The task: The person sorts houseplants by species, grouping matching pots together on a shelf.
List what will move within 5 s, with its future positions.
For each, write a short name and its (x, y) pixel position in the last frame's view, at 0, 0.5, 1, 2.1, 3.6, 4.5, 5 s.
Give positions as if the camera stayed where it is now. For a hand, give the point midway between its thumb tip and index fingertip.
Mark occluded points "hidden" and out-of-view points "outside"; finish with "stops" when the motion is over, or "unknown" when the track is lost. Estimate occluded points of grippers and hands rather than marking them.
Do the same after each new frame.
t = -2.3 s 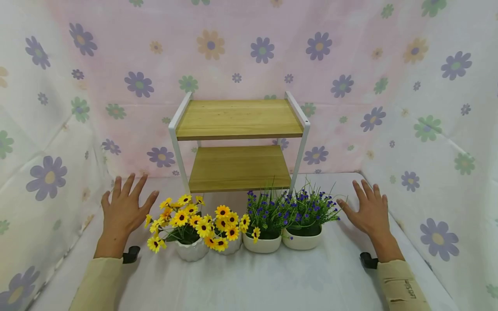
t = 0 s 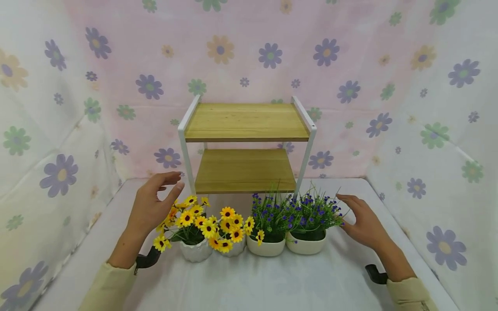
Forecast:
purple flowers in cream oval pot: (307, 232) (307, 232) (307, 232) (313, 226) (326, 201) (341, 163) (349, 136)
left hand: (176, 179) (186, 180) stops
right hand: (333, 208) (317, 225) (309, 228) (314, 223) (329, 199) (343, 168) (351, 141)

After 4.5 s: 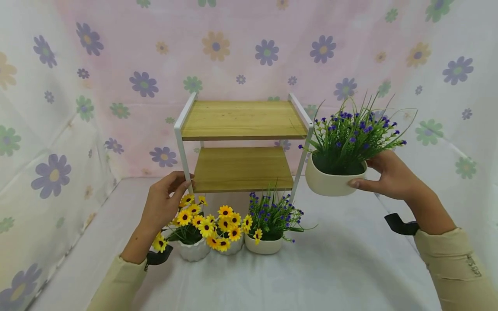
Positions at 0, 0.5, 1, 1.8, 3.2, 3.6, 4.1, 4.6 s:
purple flowers in cream oval pot: (338, 161) (346, 133) (332, 108) (293, 81) (280, 89) stops
right hand: (341, 166) (348, 138) (335, 116) (295, 91) (284, 95) (285, 95) (288, 94) (297, 98)

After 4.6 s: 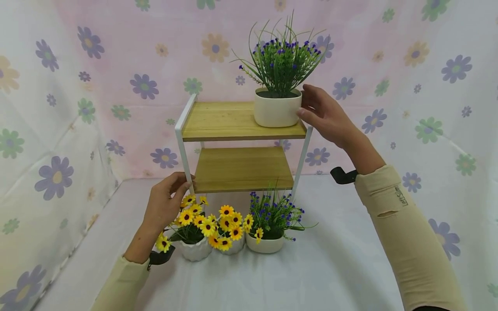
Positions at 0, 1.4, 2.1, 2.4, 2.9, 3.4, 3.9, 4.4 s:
right hand: (295, 99) (313, 168) (294, 202) (289, 212) (280, 225) (268, 230) stops

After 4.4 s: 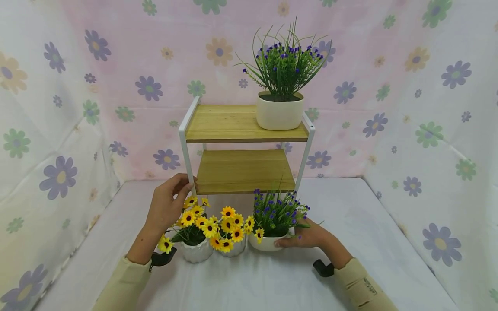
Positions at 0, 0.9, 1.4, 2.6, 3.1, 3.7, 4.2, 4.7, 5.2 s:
purple flowers in cream oval pot: (271, 228) (270, 212) (259, 201) (233, 134) (223, 114) (213, 101) (213, 96) stops
right hand: (269, 228) (269, 212) (264, 199) (239, 136) (226, 118) (219, 110) (219, 102) stops

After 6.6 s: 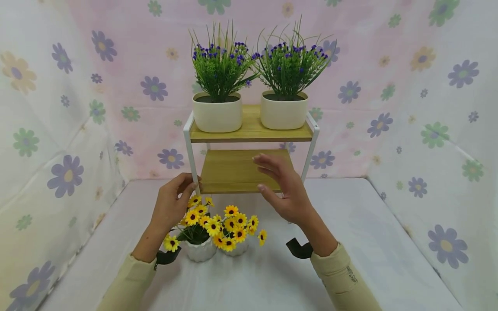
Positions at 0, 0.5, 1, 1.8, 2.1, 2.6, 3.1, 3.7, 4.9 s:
yellow daisies in white textured pot: (236, 232) (236, 232) (236, 232) (236, 232) (236, 233) (236, 231) (237, 229) (242, 221) (267, 179)
right hand: (253, 172) (250, 189) (242, 208) (230, 231) (229, 231) (229, 230) (231, 227) (236, 220) (262, 183)

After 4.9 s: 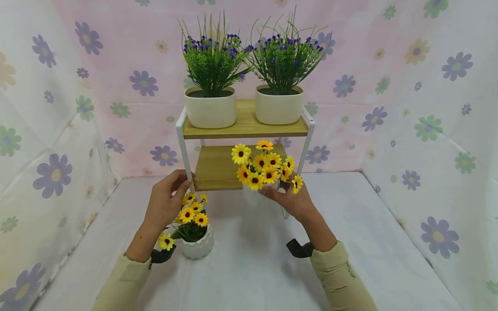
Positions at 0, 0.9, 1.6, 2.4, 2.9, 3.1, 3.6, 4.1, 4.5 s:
yellow daisies in white textured pot: (262, 175) (268, 162) (272, 161) stops
right hand: (257, 179) (263, 165) (269, 162) (276, 172) (247, 198) (235, 205) (212, 222) (192, 230) (186, 233)

